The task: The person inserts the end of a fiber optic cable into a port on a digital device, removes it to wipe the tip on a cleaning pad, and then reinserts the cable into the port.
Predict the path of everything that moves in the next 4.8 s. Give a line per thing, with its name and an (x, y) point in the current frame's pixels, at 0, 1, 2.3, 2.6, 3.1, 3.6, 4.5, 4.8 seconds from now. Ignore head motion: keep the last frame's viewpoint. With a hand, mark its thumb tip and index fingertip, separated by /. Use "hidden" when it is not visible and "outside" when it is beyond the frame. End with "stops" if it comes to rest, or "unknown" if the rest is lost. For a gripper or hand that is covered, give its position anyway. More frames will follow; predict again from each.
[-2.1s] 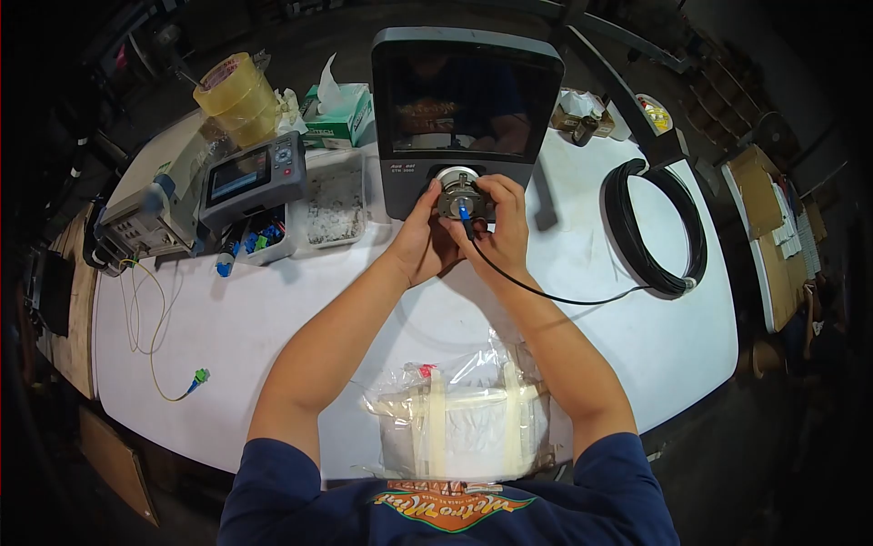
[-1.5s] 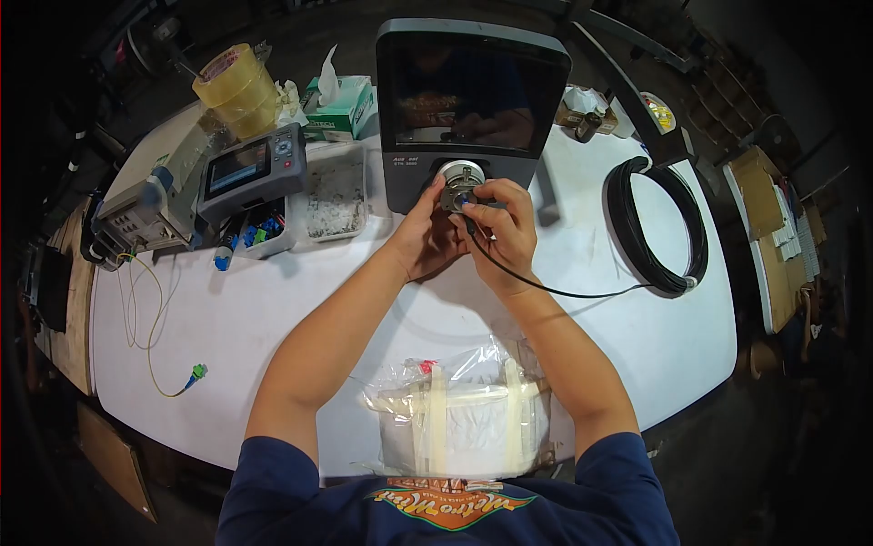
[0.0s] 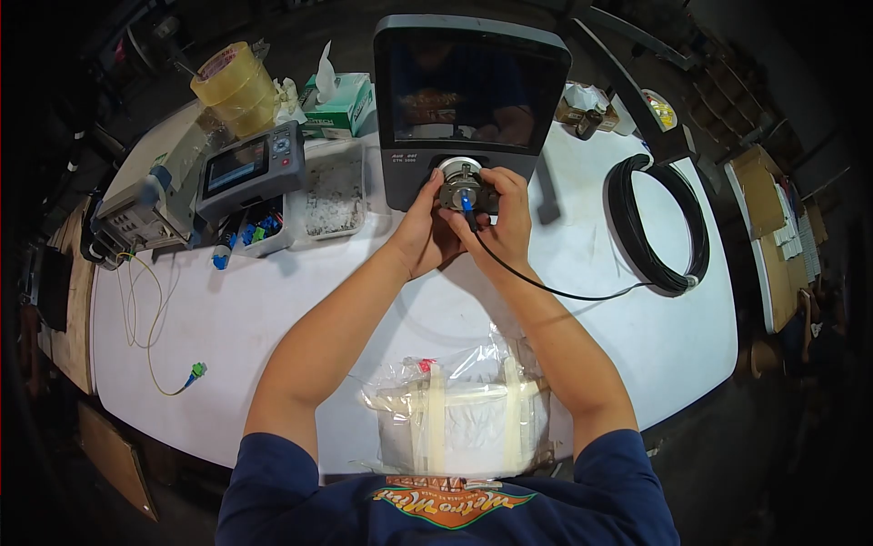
right hand: (448, 210)/(485, 173) (469, 209)/(479, 170) (456, 205)/(479, 171) (460, 205)/(478, 172) (461, 207)/(484, 175) (453, 208)/(488, 178) stops

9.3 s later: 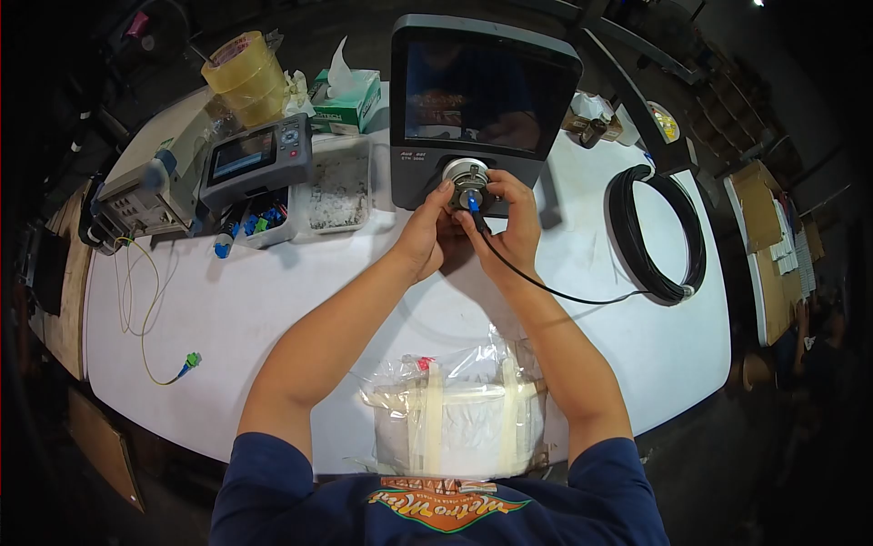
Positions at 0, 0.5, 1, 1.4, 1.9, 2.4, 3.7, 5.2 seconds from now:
black fiber optic cable with blue connector: (475, 209) (472, 207) (462, 410) (463, 423) (461, 423) (467, 416) stops
left hand: (444, 177)/(469, 194) (444, 176)/(477, 192) (442, 169)/(483, 207) stops
right hand: (460, 210)/(490, 185) (468, 231)/(469, 213) (465, 418)/(465, 407) (456, 435)/(455, 422) (460, 433)/(459, 421) (459, 426)/(461, 419) stops

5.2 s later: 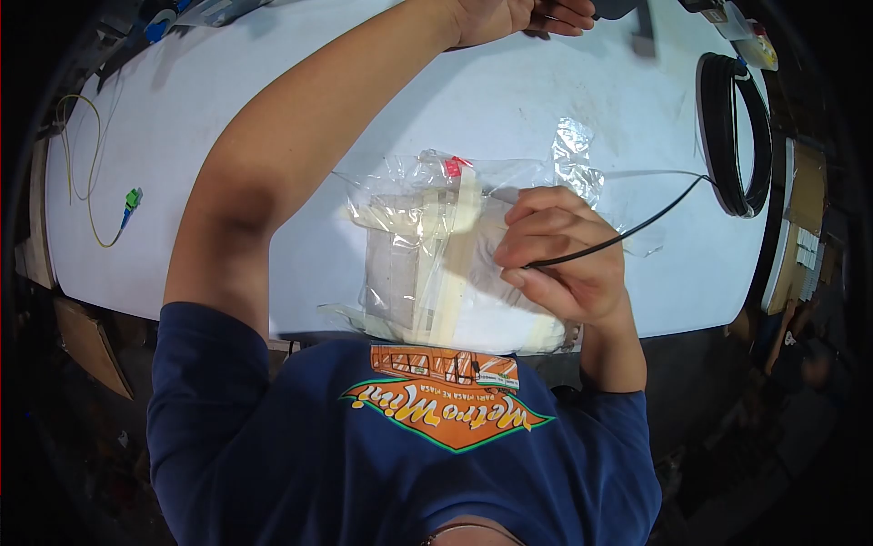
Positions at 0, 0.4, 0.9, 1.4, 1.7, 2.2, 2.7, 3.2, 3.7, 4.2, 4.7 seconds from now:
black fiber optic cable with blue connector: (527, 265) (511, 266) (504, 273) (498, 269) (501, 271) (508, 284) (501, 261) (505, 267) (551, 152) outside outside
right hand: (507, 276)/(505, 261) (517, 293)/(517, 273) (512, 306)/(503, 284) (504, 301)/(493, 286) (509, 307)/(498, 292) (512, 302)/(502, 278) (511, 278)/(501, 259) (511, 283)/(495, 263) (555, 198)/(562, 166) (554, 18)/outside (562, 0)/outside

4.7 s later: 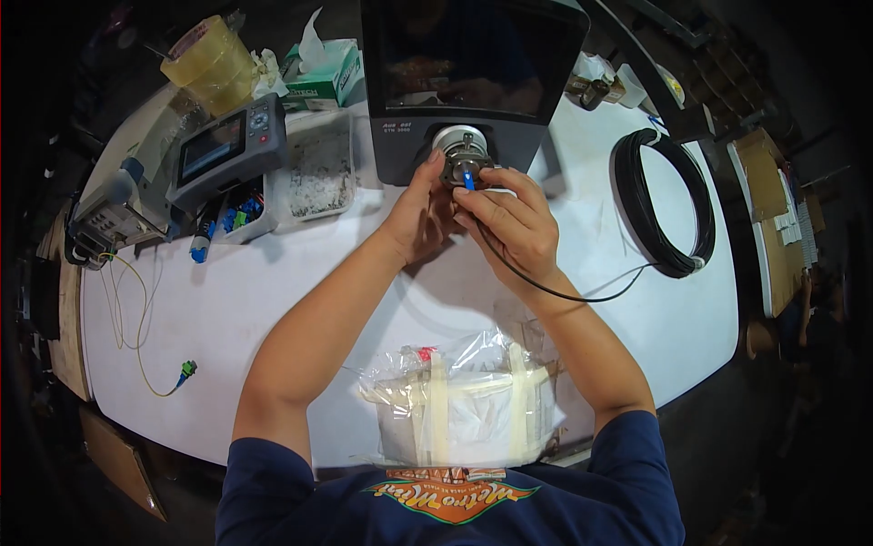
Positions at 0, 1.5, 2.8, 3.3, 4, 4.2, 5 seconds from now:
left hand: (432, 147)/(478, 168) (427, 135)/(481, 162) (428, 138)/(479, 158) (427, 136)/(473, 159) (428, 137)/(476, 159) (428, 137)/(476, 160) (423, 155)/(441, 168)
right hand: (461, 213)/(457, 193) (461, 187)/(494, 140) (467, 181)/(483, 141) (457, 180)/(486, 141) (464, 179)/(485, 141) (459, 181)/(488, 144) (473, 192)/(496, 142)

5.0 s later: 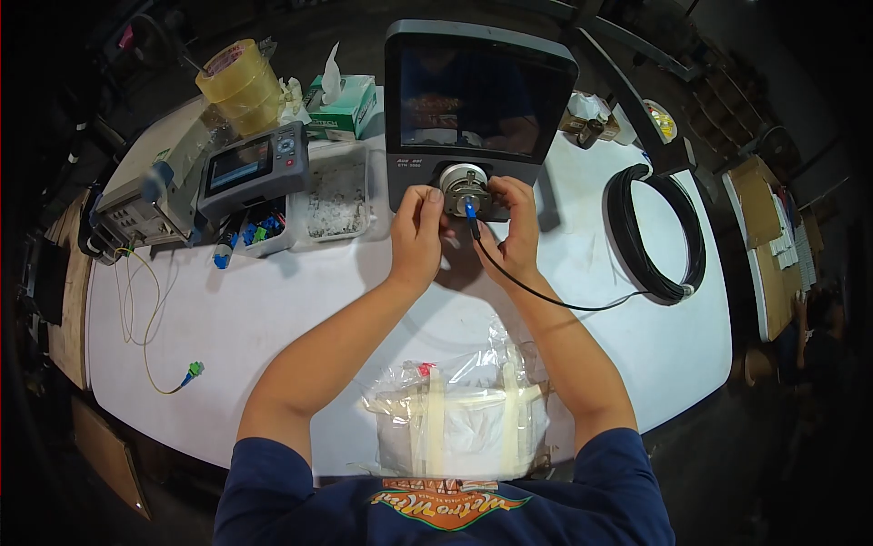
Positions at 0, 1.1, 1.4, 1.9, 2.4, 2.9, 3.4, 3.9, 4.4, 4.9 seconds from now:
left hand: (431, 189)/(447, 201) (458, 202)/(457, 175) (440, 192)/(442, 187) (437, 189)/(445, 194) (438, 173)/(479, 197) stops
right hand: (474, 223)/(495, 179) (488, 207)/(494, 186) (497, 199)/(492, 199) (497, 198)/(492, 200) (482, 205)/(485, 174) (483, 201)/(488, 175) (484, 199)/(489, 176) stops

